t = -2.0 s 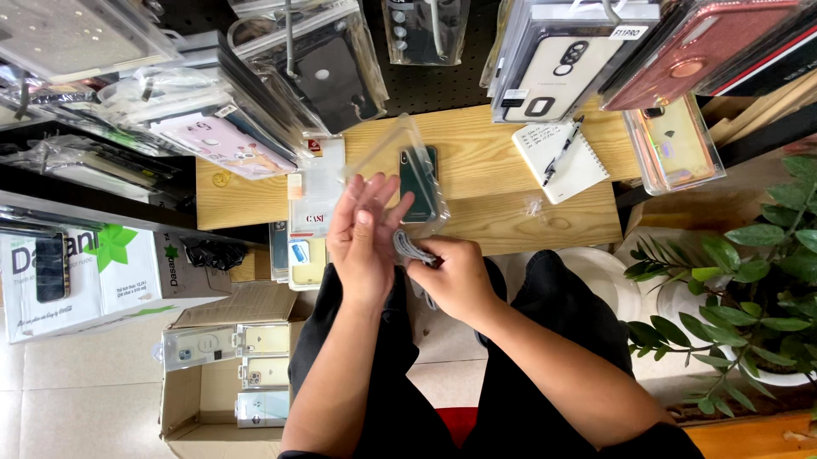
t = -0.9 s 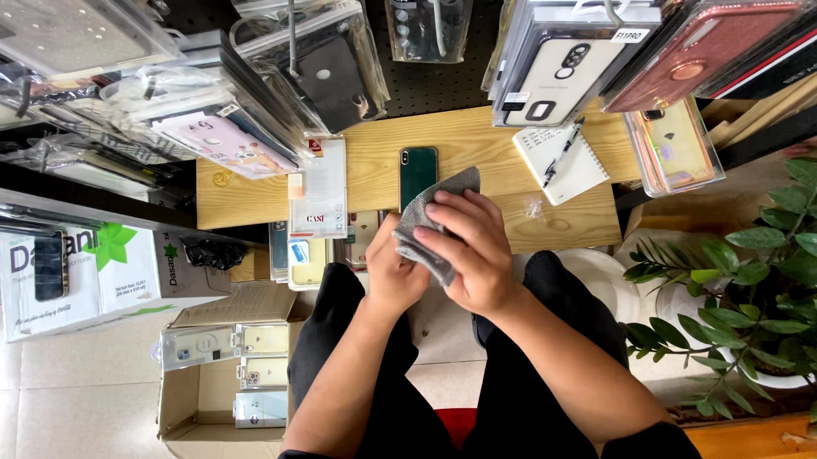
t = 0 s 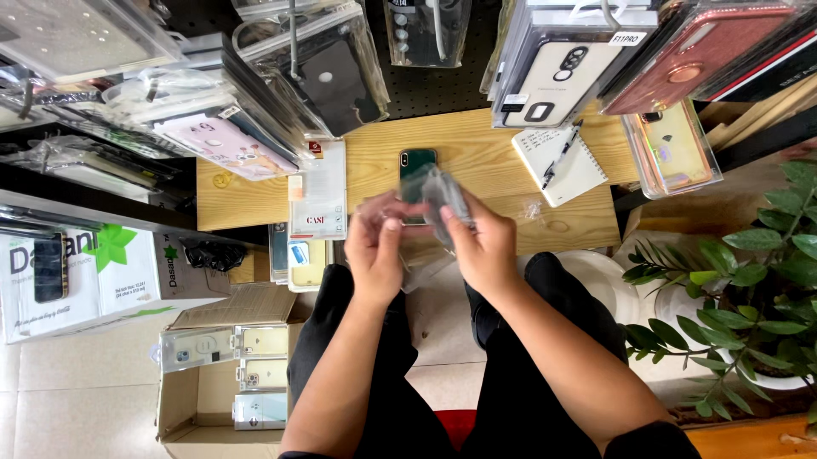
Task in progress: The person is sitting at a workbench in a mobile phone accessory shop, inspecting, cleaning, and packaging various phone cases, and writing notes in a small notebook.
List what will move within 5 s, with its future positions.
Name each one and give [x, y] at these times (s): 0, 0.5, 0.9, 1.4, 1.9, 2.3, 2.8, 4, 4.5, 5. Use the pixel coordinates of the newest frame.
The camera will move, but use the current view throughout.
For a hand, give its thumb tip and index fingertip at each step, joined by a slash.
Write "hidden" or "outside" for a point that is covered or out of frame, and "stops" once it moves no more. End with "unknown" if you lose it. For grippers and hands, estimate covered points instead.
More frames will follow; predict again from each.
clear plastic tray: [402, 223] [347, 205] [336, 201] [331, 205] [374, 196] [434, 201] [409, 209] [378, 212] stops
gray cleaning cloth: [446, 207] [429, 233] [422, 240] [407, 272] [445, 229] [453, 212] [422, 243] [484, 177] [464, 168] [479, 159]
left hand: [396, 219]/[399, 195] [334, 209]/[312, 183] [374, 238]/[310, 174] [364, 225]/[296, 188] [401, 223]/[372, 162] [461, 251]/[436, 186] [406, 210]/[403, 172] [361, 191]/[376, 183] [357, 195]/[384, 178] [350, 200]/[386, 171]
right hand: [442, 212]/[443, 188] [426, 215]/[423, 200] [433, 219]/[427, 216] [407, 253]/[402, 260] [456, 213]/[451, 207] [454, 207]/[454, 191] [419, 241]/[413, 226] [487, 146]/[490, 143] [470, 161]/[482, 123] [421, 206]/[440, 193]

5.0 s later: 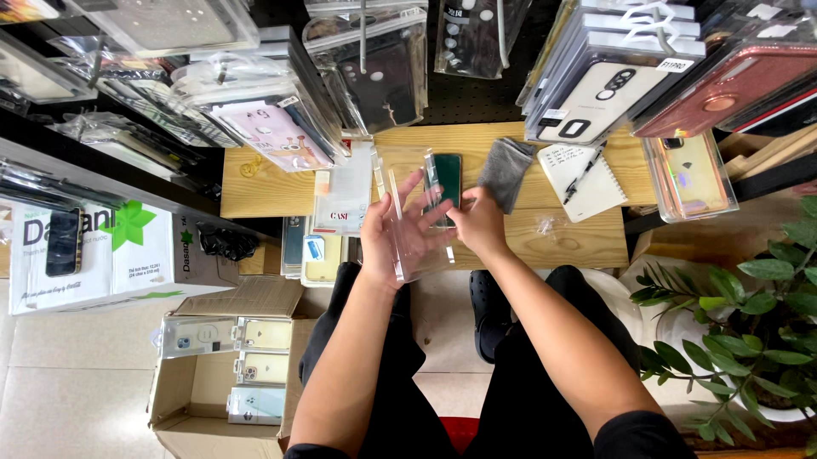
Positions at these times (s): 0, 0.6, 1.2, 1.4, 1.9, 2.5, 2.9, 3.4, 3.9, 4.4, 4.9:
clear plastic tray: [414, 214] [415, 213] [437, 202] [438, 202] [461, 200] [485, 207] [501, 210] [493, 212] [473, 224] [476, 214] [492, 200]
dark green phone case: [444, 189] [429, 190] [445, 200] [444, 201] [467, 202] [505, 239] [526, 228] [515, 225] [498, 238] [493, 225] [506, 213]
clear and white CASE box: [342, 189] [342, 189] [342, 189] [342, 189] [352, 175] [421, 220] [444, 232] [447, 238] [440, 306] [440, 298] [438, 308]
left hand: [387, 194]/[420, 171] [399, 194]/[420, 171] [432, 201]/[424, 174] [426, 199]/[422, 174] [388, 207]/[328, 172] [445, 286]/[391, 216] [459, 299]/[416, 212] [465, 301]/[427, 215] [422, 291]/[418, 229] [412, 258]/[392, 245] [407, 249]/[391, 251]
right hand: [444, 209]/[462, 198] [452, 222]/[452, 195] [458, 213]/[458, 201] [452, 209]/[455, 205] [469, 209]/[475, 199] [492, 226]/[490, 195] [512, 231]/[511, 196] [509, 229]/[506, 198] [493, 236]/[482, 209] [489, 230]/[485, 209] [505, 208]/[510, 212]

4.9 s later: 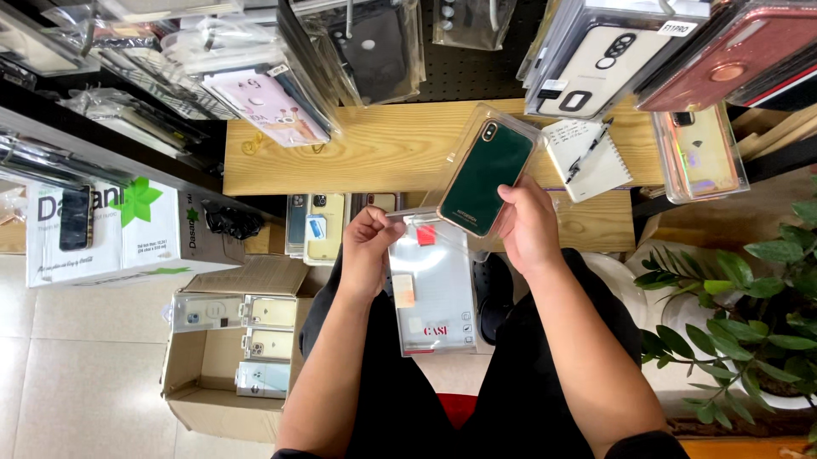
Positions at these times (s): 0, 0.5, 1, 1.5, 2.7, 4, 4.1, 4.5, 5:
clear plastic tray: [485, 175] [485, 172] [488, 179] [529, 149] [480, 176] [436, 259] [436, 259] [434, 262] [429, 270]
dark green phone case: [486, 177] [485, 174] [486, 176] [535, 153] [481, 178] [436, 271] [437, 271] [435, 272] [429, 276]
clear and white CASE box: [431, 284] [423, 278] [423, 281] [431, 293] [434, 294] [434, 278] [434, 278] [433, 279] [431, 268]
left hand: [402, 225]/[386, 227] [392, 223]/[376, 225] [394, 229]/[376, 229] [407, 242]/[388, 236] [418, 236]/[403, 234] [414, 232]/[397, 234] [415, 235]/[398, 236] [417, 235]/[401, 223] [414, 234]/[406, 221]
right hand: [499, 182]/[503, 186] [497, 182]/[497, 175] [505, 184]/[499, 170] [541, 180]/[544, 155] [478, 196]/[481, 177] [470, 205]/[457, 198] [463, 214]/[458, 203] [463, 214]/[460, 205] [461, 206]/[443, 222]

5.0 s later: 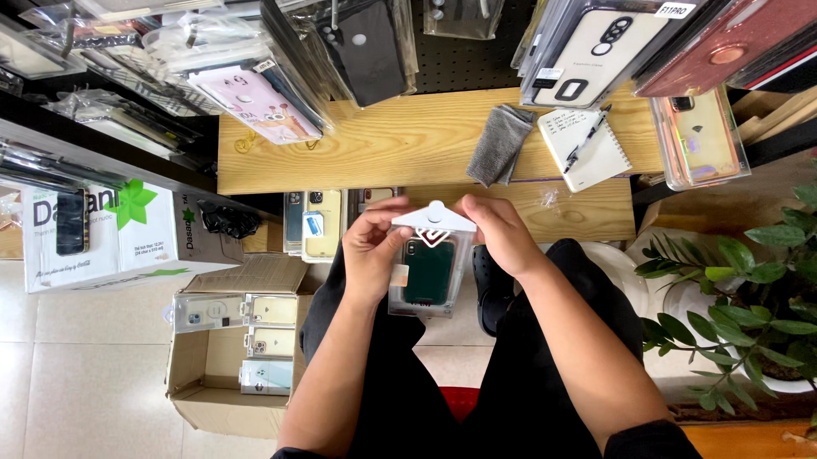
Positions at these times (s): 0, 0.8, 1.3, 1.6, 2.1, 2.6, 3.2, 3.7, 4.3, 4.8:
clear plastic tray: [428, 265] [427, 277] [427, 287] [428, 288] hidden hidden hidden hidden hidden hidden
gray cleaning cloth: [500, 144] [500, 144] [500, 144] [500, 144] [500, 144] [492, 160] [415, 204] [413, 230] [377, 253] [424, 212]
dark green phone case: [428, 272] [426, 279] [427, 290] [428, 291] [444, 274] [428, 282] [424, 282] [423, 286] [425, 282] [427, 278]
clear and white CASE box: [429, 264] [426, 269] [427, 278] [428, 275] [438, 261] [423, 269] [420, 269] [416, 274] [417, 280] [421, 268]
left hand: [411, 229]/[403, 217] [401, 218]/[396, 212] [401, 222]/[396, 223] [407, 223]/[402, 223] [427, 239]/[416, 237] [422, 250]/[411, 256] [423, 238]/[420, 241] [409, 241]/[407, 243] stops
right hand: [458, 200]/[440, 217] [432, 227]/[435, 219] [434, 232]/[433, 231] [440, 237]/[441, 239] [450, 221]/[441, 185] [486, 178]/[508, 162] [450, 219]/[439, 209] [452, 230]/[427, 237] [414, 266]/[385, 259] [463, 219]/[434, 205]

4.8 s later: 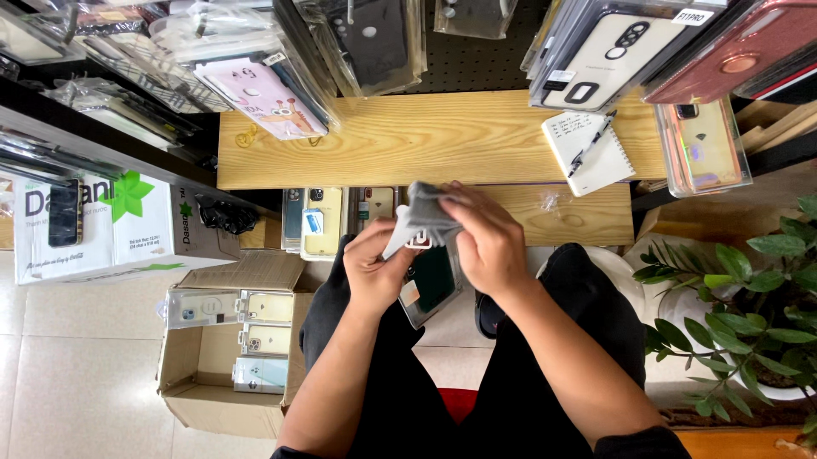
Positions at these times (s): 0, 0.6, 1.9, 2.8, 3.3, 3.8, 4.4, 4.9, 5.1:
gray cleaning cloth: [434, 212] [494, 161] [512, 161] stops
clear and white CASE box: [428, 268] [424, 269] [428, 263] [442, 286] [438, 288] [439, 292] [440, 290] [434, 295] [438, 301]
left hand: [420, 239]/[417, 241] [419, 240]/[410, 240] [401, 213]/[382, 212] [417, 261]/[436, 199] [387, 231]/[413, 187] [379, 227]/[411, 215] [383, 226]/[424, 208] [388, 229]/[414, 186] [392, 232]/[419, 194]
right hand: [470, 220]/[442, 205] [487, 152]/[504, 127] [443, 224]/[442, 203] [454, 226]/[455, 210] [447, 228]/[440, 223] [439, 230]/[436, 226] [437, 236]/[432, 201] [430, 234]/[424, 210] [445, 222]/[439, 205]

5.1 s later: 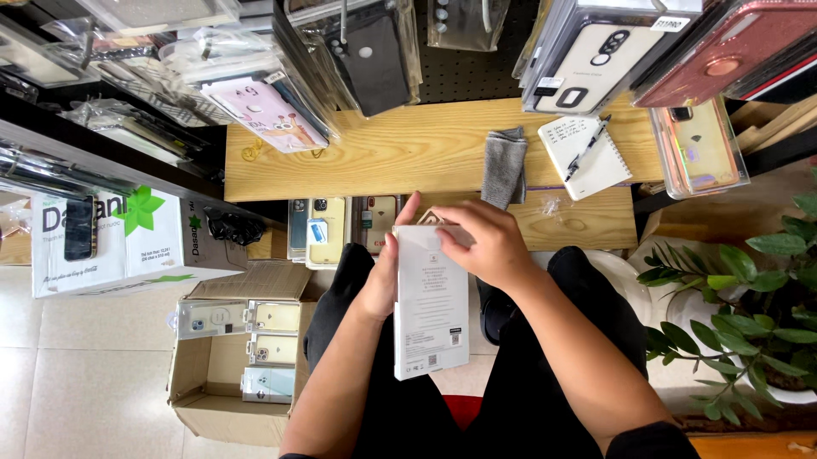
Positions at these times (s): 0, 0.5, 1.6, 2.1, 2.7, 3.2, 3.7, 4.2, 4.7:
dark green phone case: hidden hidden [710, 150] [705, 134] [717, 141] stops
clear and white CASE box: [430, 300] [393, 244] [708, 156] [702, 137] [710, 145] stops
small spiral notebook: [585, 157] [585, 157] [585, 157] [585, 157] [579, 154] [500, 231] [436, 247] [446, 231] [460, 248]
black and clear pen: [587, 149] [587, 149] [587, 149] [587, 149] [591, 147] [581, 209] [558, 357] [542, 236] [520, 209]
left hand: [389, 237]/[415, 200] [381, 216]/[348, 184] [471, 262]/[473, 239] [472, 275]/[474, 252] [474, 282]/[473, 257] [483, 266]/[477, 213] [409, 257]/[471, 199] [409, 217]/[469, 183] [423, 226]/[477, 214]
right hand: [440, 226]/[433, 210] [401, 284]/[393, 231] [758, 185]/[763, 163] [663, 169]/[737, 139] [586, 194]/[568, 153] [533, 260]/[521, 248] [534, 346]/[528, 324] [568, 207]/[549, 247] [500, 199]/[496, 199]

